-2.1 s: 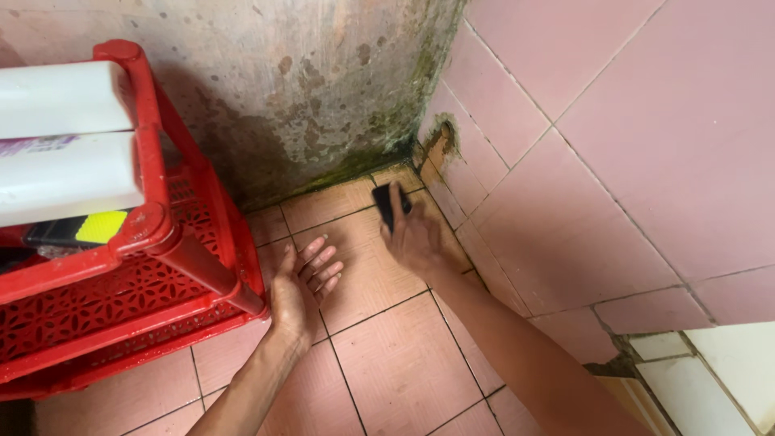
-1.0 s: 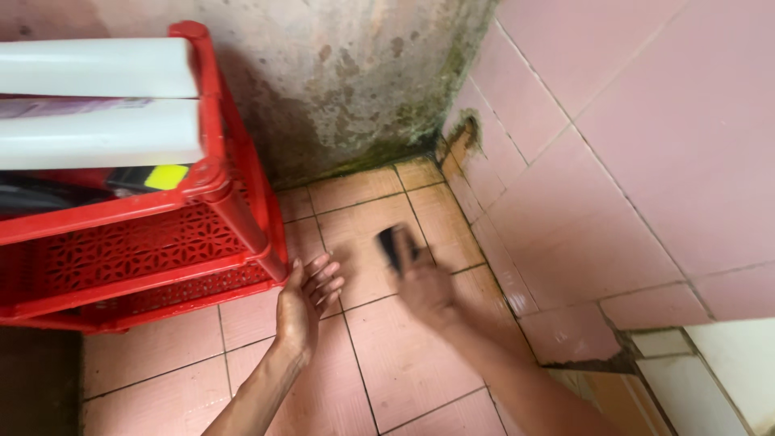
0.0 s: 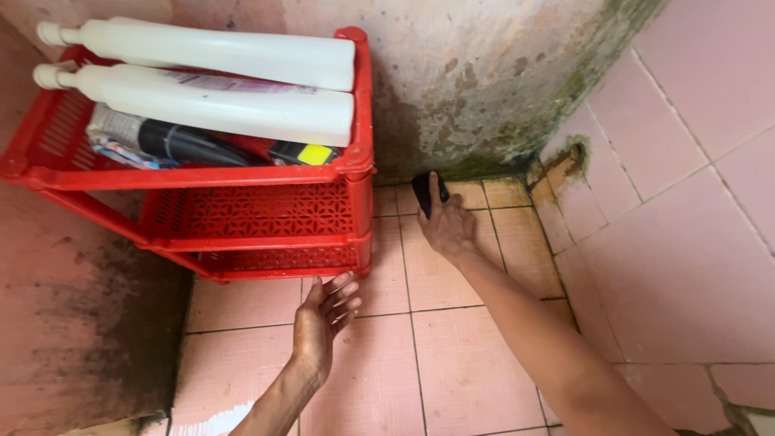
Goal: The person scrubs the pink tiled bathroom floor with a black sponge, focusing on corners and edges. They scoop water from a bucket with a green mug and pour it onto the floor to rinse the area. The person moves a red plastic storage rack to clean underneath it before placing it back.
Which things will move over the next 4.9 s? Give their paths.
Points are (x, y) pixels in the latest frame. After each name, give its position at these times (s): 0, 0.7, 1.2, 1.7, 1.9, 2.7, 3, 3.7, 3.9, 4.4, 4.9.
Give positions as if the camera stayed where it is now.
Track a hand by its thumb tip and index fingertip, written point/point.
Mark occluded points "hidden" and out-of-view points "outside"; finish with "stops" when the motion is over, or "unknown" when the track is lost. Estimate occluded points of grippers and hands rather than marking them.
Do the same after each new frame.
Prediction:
black scrubbing sponge: (430, 191) (399, 191) (432, 242) (409, 240) (428, 272) (404, 299) (424, 219) (493, 291) (544, 283) (340, 344) (507, 260)
left hand: (314, 279)/(349, 276) (315, 277)/(351, 274) (340, 268)/(374, 269) (350, 266)/(384, 268) (346, 266)/(379, 269) (347, 265)/(379, 265) (348, 267)/(381, 268) (384, 271)/(414, 278) (376, 270)/(408, 275) (311, 294)/(340, 294) (225, 293)/(218, 292)
right hand: (417, 212)/(435, 171) (395, 217)/(403, 177) (425, 265)/(436, 217) (406, 265)/(412, 217) (425, 297)/(429, 245) (402, 325)/(400, 272) (418, 241)/(431, 197) (480, 311)/(501, 269) (522, 299)/(556, 264) (339, 373)/(336, 327) (490, 277)/(519, 238)

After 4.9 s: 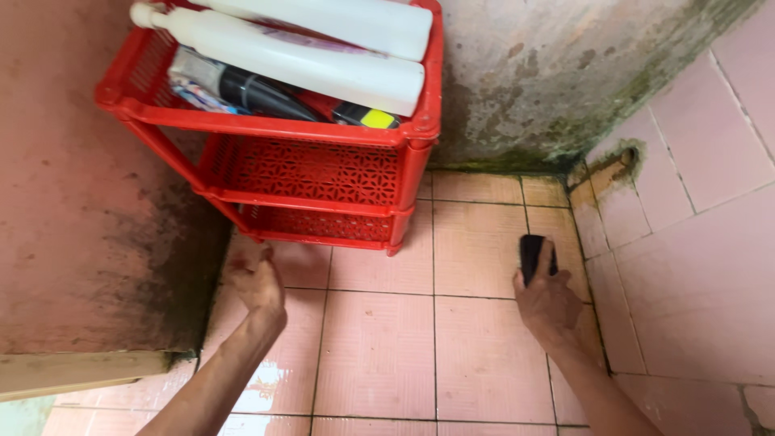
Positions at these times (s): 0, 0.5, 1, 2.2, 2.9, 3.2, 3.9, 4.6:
black scrubbing sponge: (536, 258) (426, 274) (371, 285) (260, 269) (266, 225) (311, 180) (334, 174) (329, 178)
red plastic storage rack: (291, 145) (297, 146) (314, 140) (254, 153) stops
left hand: (259, 248)/(252, 247) (257, 218)/(246, 204) (280, 215)/(279, 212) (246, 252)/(240, 229) (154, 300)/(156, 278) (190, 277)/(205, 247) (198, 258)/(201, 234) (237, 262)/(229, 238)
right hand: (516, 272)/(552, 238) (413, 301)/(435, 250) (366, 311)/(374, 262) (259, 298)/(251, 246) (267, 251)/(265, 203) (297, 199)/(313, 155) (317, 190)/(348, 154) (306, 202)/(332, 162)

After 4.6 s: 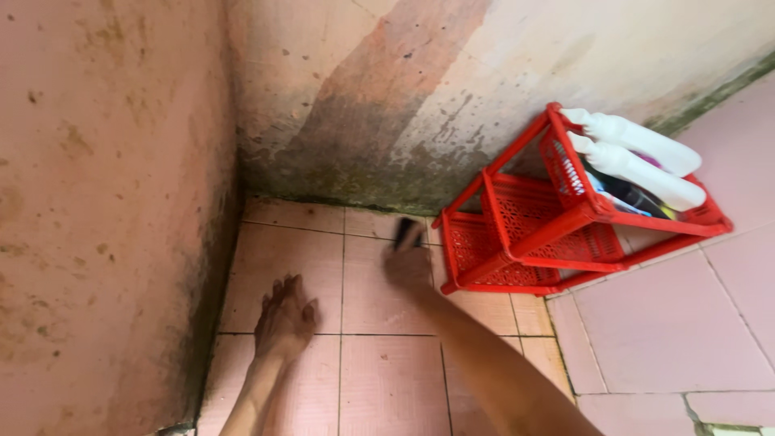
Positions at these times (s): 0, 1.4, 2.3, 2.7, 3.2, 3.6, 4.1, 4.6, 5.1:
black scrubbing sponge: (409, 234) (319, 210) (337, 211) (240, 199) (317, 210) (240, 249) (210, 228) (186, 311) (222, 191)
left hand: (308, 303)/(293, 275) (243, 313)/(242, 275) (231, 307)/(236, 281) (221, 305)/(230, 277) (229, 303)/(233, 269) (190, 310)/(172, 275) (145, 350)/(141, 323) (139, 358)/(135, 327) (70, 349)/(121, 311)
right hand: (382, 251)/(412, 220) (318, 232)/(314, 193) (335, 231)/(333, 191) (242, 218)/(233, 177) (312, 231)/(320, 197) (229, 273)/(237, 234) (208, 248)/(200, 200) (193, 338)/(178, 291) (213, 214)/(221, 173)

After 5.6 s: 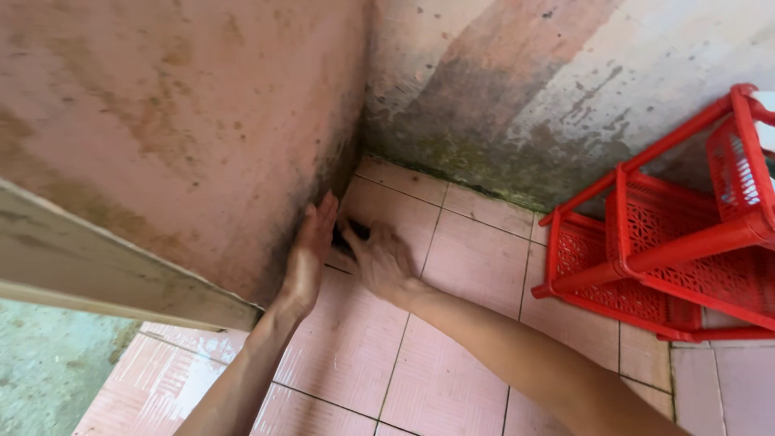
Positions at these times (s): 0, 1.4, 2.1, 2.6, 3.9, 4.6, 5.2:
black scrubbing sponge: (350, 235) (380, 180) (348, 211) (366, 218) (488, 222) (527, 207) (452, 200)
left hand: (306, 208)/(329, 193) (277, 311)/(305, 289) (240, 330)/(273, 304) (304, 243)/(332, 227) (387, 252)/(418, 223) (383, 257)/(414, 228) (340, 252)/(373, 222)
right hand: (350, 261)/(346, 221) (371, 197)/(378, 161) (347, 233)/(346, 194) (364, 247)/(362, 207) (474, 237)/(491, 206) (510, 221)/(534, 189) (442, 217)/(453, 183)

